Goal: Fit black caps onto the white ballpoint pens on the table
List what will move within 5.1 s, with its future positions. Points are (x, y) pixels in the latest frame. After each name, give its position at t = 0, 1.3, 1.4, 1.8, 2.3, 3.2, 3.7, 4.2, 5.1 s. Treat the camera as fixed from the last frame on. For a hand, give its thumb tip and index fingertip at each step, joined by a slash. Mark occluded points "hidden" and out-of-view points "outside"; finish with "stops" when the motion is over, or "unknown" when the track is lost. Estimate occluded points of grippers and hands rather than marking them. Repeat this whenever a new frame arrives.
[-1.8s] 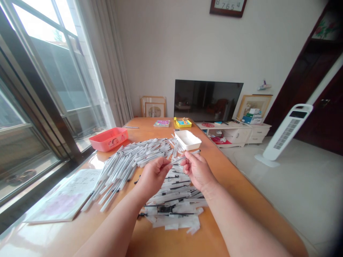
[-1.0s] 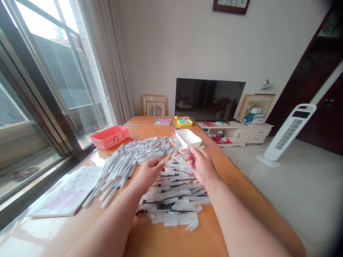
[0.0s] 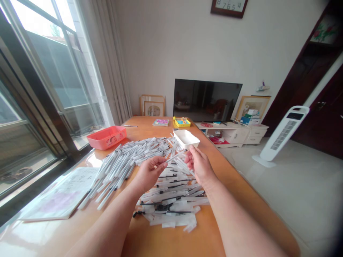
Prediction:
white ballpoint pen: (178, 154) (176, 160) (176, 160) (175, 161) (175, 160) (175, 160) (175, 160) (174, 161) (170, 165)
left hand: (169, 165)/(168, 166) (165, 165)/(163, 170) (164, 165)/(163, 170) (163, 164)/(162, 168) (162, 164)/(162, 167) (162, 164)/(161, 167) (162, 165)/(162, 167) (163, 165)/(162, 168) (153, 153)/(151, 158)
right hand: (190, 146)/(186, 155) (184, 154)/(187, 162) (183, 155)/(185, 161) (183, 155)/(184, 162) (183, 156)/(185, 161) (183, 153)/(183, 161) (183, 154)/(183, 162) (183, 160)/(184, 161) (176, 170)/(177, 169)

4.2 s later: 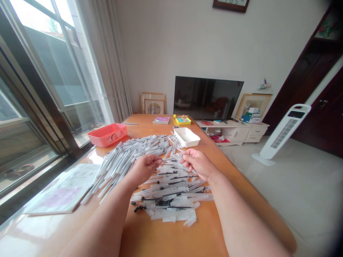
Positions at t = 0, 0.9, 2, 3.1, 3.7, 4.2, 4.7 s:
left hand: (164, 162)/(162, 164) (154, 150)/(152, 155) (140, 143)/(139, 146) (161, 167)/(167, 164) (157, 164)/(161, 162) (151, 154)/(151, 151) (146, 157)/(146, 157)
right hand: (183, 157)/(184, 158) (176, 167)/(177, 166) (179, 166)/(177, 159) (178, 163)/(177, 162) unknown

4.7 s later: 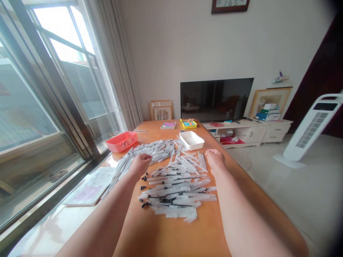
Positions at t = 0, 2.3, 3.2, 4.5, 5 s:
white ballpoint pen: hidden (161, 149) (161, 155) (169, 159) (165, 159)
left hand: (152, 160)/(153, 160) (164, 155)/(162, 159) (164, 155)/(165, 158) (167, 157)/(167, 159) (154, 152)/(157, 152)
right hand: (206, 153)/(205, 153) (194, 152)/(193, 154) (169, 163)/(170, 172) (172, 162)/(173, 168) (172, 164)/(174, 170)

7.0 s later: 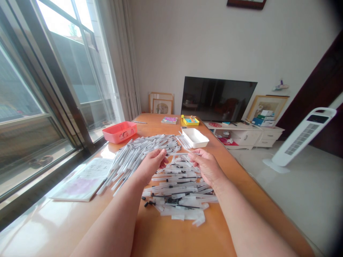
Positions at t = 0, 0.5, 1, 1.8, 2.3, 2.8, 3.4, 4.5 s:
white ballpoint pen: (180, 153) (182, 153) (184, 153) (193, 151) (208, 148) (194, 154) hidden hidden
left hand: (167, 150)/(167, 159) (172, 152)/(171, 162) (173, 155)/(172, 161) (173, 164)/(173, 161) (161, 161)/(164, 160) (165, 162)/(167, 165) (158, 164)/(160, 163) (182, 160)/(179, 166)
right hand: (190, 154)/(191, 155) (194, 151)/(195, 153) (194, 151)/(196, 152) (195, 151)/(197, 154) (217, 143)/(219, 149) (196, 157)/(196, 157) (194, 159)/(193, 161) (192, 149)/(192, 156)

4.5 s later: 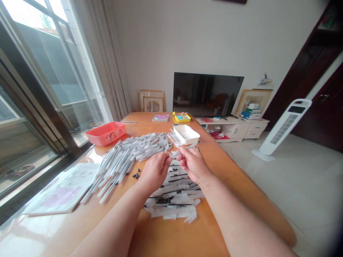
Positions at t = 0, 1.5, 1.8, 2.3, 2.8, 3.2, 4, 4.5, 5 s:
white ballpoint pen: (183, 151) (173, 164) (173, 162) (174, 159) (174, 159) (174, 159) (173, 158) (174, 159) (172, 158)
left hand: (171, 159)/(169, 165) (161, 152)/(163, 150) (157, 150)/(158, 150) (157, 149)/(154, 162) (157, 151)/(153, 164) (159, 152)/(156, 162) (158, 152)/(157, 161) (155, 152)/(151, 162) (163, 159)/(162, 160)
right hand: (181, 147)/(182, 153) (169, 164)/(173, 171) (170, 161)/(172, 170) (171, 163)/(170, 164) (172, 163)/(171, 163) (173, 162)/(172, 162) (174, 161)/(173, 161) (176, 162)/(175, 162) (176, 159)/(177, 157)

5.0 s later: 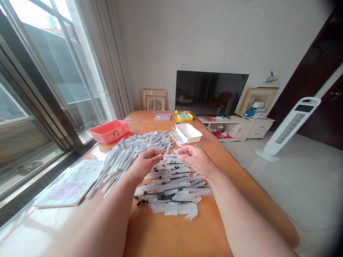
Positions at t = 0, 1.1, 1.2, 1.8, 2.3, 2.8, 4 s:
white ballpoint pen: (174, 156) (186, 150) (186, 150) hidden hidden hidden hidden
left hand: (165, 157)/(164, 157) (168, 160)/(165, 162) (167, 159)/(163, 162) (158, 157)/(157, 163) (153, 159)/(156, 157) (173, 159)/(171, 156) (176, 159)/(172, 166)
right hand: (178, 157)/(179, 155) (187, 150)/(189, 151) (187, 152)/(189, 153) (187, 151)/(190, 155) (188, 149)/(190, 154) (181, 146)/(177, 150) (183, 144)/(182, 150)

